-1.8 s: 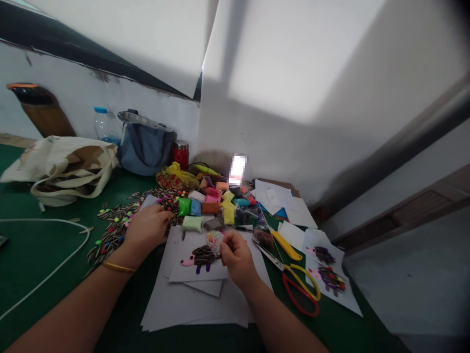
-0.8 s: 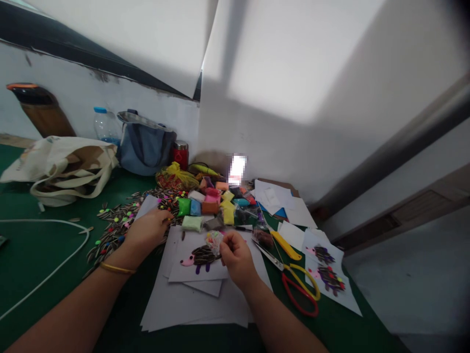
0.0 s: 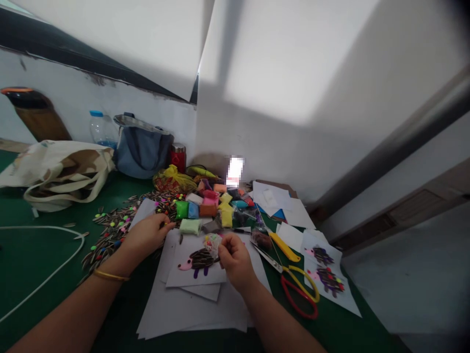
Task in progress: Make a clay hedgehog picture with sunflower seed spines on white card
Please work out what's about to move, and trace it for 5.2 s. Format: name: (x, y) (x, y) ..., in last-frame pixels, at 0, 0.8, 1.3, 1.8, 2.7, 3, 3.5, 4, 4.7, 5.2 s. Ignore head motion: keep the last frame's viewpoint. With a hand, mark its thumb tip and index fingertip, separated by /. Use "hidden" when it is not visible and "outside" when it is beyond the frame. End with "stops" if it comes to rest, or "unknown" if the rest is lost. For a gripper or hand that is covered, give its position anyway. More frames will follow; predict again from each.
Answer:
left hand: (174, 222)/(168, 229) (180, 228)/(173, 231) (172, 224)/(169, 225) (202, 253)/(206, 251) (206, 257)/(208, 255) (203, 255)/(213, 251) (207, 263)/(207, 262) (167, 214)/(166, 212) (164, 217)/(164, 217) (163, 218)/(163, 219)
right hand: (218, 247)/(222, 249) (217, 247)/(222, 249) (218, 247)/(222, 249) (213, 249)/(218, 252) (209, 255)/(214, 256) (212, 252)/(217, 253) (210, 254)/(215, 256) (213, 250)/(219, 252) stops

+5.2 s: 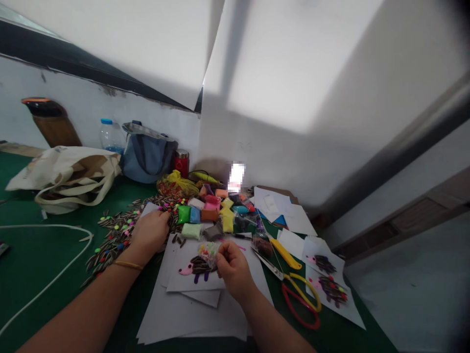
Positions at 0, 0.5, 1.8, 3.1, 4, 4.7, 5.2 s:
left hand: (166, 222)/(166, 223) (173, 222)/(176, 219) (206, 258)/(209, 260) (176, 227)/(176, 227) (178, 225)/(178, 229) (179, 223)/(177, 226) (202, 244)/(206, 243)

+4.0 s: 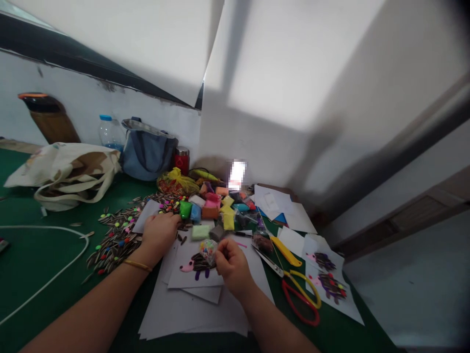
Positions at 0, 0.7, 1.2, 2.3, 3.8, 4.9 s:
left hand: (178, 223)/(178, 226) (179, 221)/(177, 223) (203, 242)/(207, 240) (212, 258)/(216, 256) (164, 219)/(170, 219) unknown

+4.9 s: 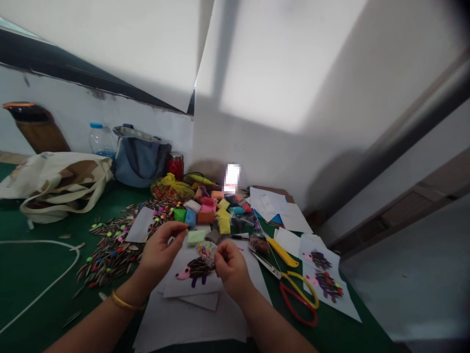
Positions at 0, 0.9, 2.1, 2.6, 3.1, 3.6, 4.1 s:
small clear bag of colored clay balls: (208, 252) (212, 250) (210, 250) (208, 253) (205, 257) (194, 250) (201, 256)
right hand: (213, 255)/(218, 257) (211, 258)/(216, 260) (214, 254)/(220, 256) (213, 256)/(218, 258) (212, 256)/(213, 256) (229, 246)/(224, 248) (210, 266)/(204, 255)

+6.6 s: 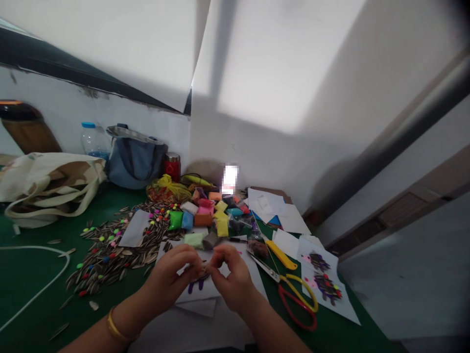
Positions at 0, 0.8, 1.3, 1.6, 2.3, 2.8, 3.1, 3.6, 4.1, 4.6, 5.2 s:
small clear bag of colored clay balls: (203, 269) (203, 268) (205, 268) (204, 269) (211, 249) (214, 248) (289, 233) hidden hidden hidden hidden
left hand: (199, 265)/(199, 271) (199, 268)/(203, 267) (201, 271)/(204, 277) (201, 269)/(201, 277) (207, 265)/(205, 248) (202, 255)/(204, 246) (199, 248)/(201, 242) (181, 234)/(177, 238) (185, 243)/(187, 245) (183, 244)/(185, 243) (189, 244)/(194, 234)
right hand: (213, 266)/(212, 257) (210, 267)/(212, 272) (208, 273)/(209, 278) (209, 272)/(209, 278) (221, 250)/(221, 250) (225, 253)/(225, 251) (284, 238)/(288, 240) (314, 240)/(315, 246) (230, 250)/(225, 252) (214, 252)/(213, 238) (221, 248)/(218, 235)

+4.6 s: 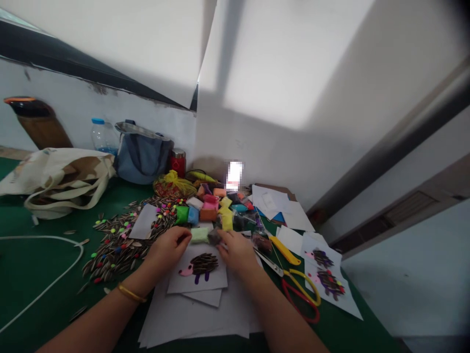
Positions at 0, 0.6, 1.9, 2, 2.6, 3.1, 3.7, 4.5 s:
pale green clay packet: (199, 235) (201, 233) (216, 248) (215, 248) (215, 248) (214, 249) (206, 244) (211, 241)
gray clay packet: (214, 236) (220, 232) (221, 228) stops
left hand: (190, 237)/(191, 237) (195, 237)/(200, 228) (207, 249)/(200, 256) (206, 246)/(199, 255) (210, 250)/(205, 252) (205, 241)/(200, 249) (208, 247)/(201, 253) (206, 255)/(203, 264)
right hand: (219, 245)/(218, 232) (226, 241)/(223, 229) (209, 260)/(214, 238) (210, 259)/(215, 237) (211, 257)/(214, 237) (209, 258)/(213, 238) (213, 255)/(214, 238) (217, 258)/(214, 263)

